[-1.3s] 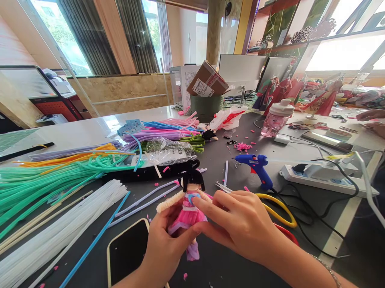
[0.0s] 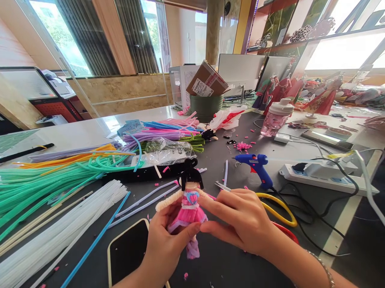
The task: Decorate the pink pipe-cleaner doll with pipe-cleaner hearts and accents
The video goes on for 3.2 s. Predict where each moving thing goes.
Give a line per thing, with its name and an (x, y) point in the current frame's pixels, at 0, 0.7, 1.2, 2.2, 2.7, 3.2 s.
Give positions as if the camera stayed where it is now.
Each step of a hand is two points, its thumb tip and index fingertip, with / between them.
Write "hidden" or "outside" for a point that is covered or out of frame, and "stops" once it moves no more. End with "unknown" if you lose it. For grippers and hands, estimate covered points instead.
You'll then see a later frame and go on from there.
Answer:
pipe-cleaner doll with pink dress and black hair: (190, 209) (192, 210) (196, 212) (192, 202) (195, 202) (198, 206)
left hand: (200, 218)/(186, 197) (201, 219)/(189, 197) (203, 225)/(192, 200) (203, 212)/(185, 193) (202, 209)/(187, 193) (202, 215)/(191, 199)
right hand: (201, 227)/(198, 204) (212, 229)/(201, 201) (208, 244)/(196, 200) (236, 210)/(232, 200) (231, 209)/(232, 202) (224, 216)/(220, 205)

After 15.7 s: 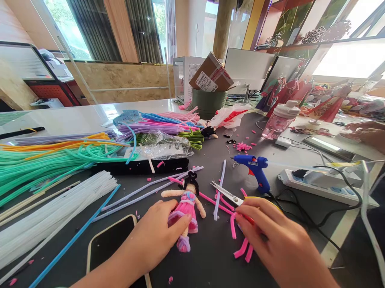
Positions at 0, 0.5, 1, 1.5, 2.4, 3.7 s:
pipe-cleaner doll with pink dress and black hair: (186, 206) (190, 219) (191, 229) (191, 228) (186, 203) (190, 219)
left hand: (187, 213)/(184, 230) (200, 227)/(202, 213) (200, 237)/(196, 233) (200, 234)/(187, 236) (191, 208)/(191, 198) (196, 229)/(201, 208)
right hand: (245, 215)/(237, 217) (207, 224)/(206, 231) (204, 227)/(196, 226) (204, 234)/(193, 228) (207, 221)/(203, 221) (204, 231)/(199, 215)

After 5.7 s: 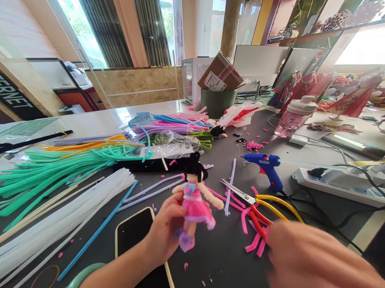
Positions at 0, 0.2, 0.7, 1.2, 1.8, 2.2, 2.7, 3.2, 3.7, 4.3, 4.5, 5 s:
pipe-cleaner doll with pink dress and black hair: (194, 203) (192, 211) (196, 221) (208, 226) (207, 228) (203, 222) (205, 212) (206, 199) (206, 203) stops
left hand: (191, 207)/(201, 199) (183, 202)/(199, 219) (193, 211)/(204, 230) (212, 229)/(214, 231) (200, 210)/(195, 184) (208, 218)/(207, 202) (190, 215)/(207, 219) (196, 217)/(211, 236) (204, 242)/(208, 250) (197, 233)/(205, 239) (198, 235)/(203, 242) (204, 238)/(210, 240)
right hand: (244, 245)/(238, 237) (228, 198)/(222, 186) (215, 192)/(215, 208) (217, 200)/(221, 226) (214, 196)/(205, 208) (213, 197)/(202, 208) (221, 215)/(205, 206) (210, 228)/(206, 212) (210, 218)/(212, 222) (215, 256)/(211, 228) (213, 252)/(211, 232) (212, 227)/(206, 225)

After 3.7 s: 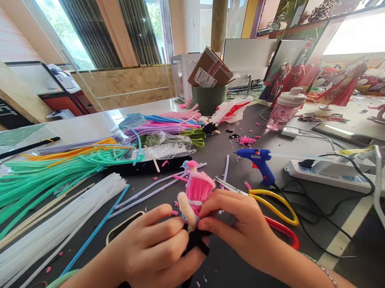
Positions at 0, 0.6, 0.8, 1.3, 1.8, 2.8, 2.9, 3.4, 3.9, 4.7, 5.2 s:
left hand: (193, 245)/(197, 254) (183, 238)/(194, 243) (184, 240)/(192, 245) (190, 243)/(199, 243) (191, 249)/(200, 245) (183, 229)/(196, 234) (184, 230)/(195, 233) (186, 233)/(197, 234) (186, 229)/(198, 231) (185, 230)/(197, 231) (183, 228)/(197, 231)
right hand: (197, 221)/(199, 226) (196, 265)/(196, 233) (196, 259)/(196, 237) (198, 231)/(193, 229) (196, 219)/(201, 236) (219, 184)/(206, 190) (220, 185)/(208, 190) (215, 199)/(215, 200) (213, 214)/(219, 205) (216, 215)/(220, 199) (220, 213)/(227, 198)

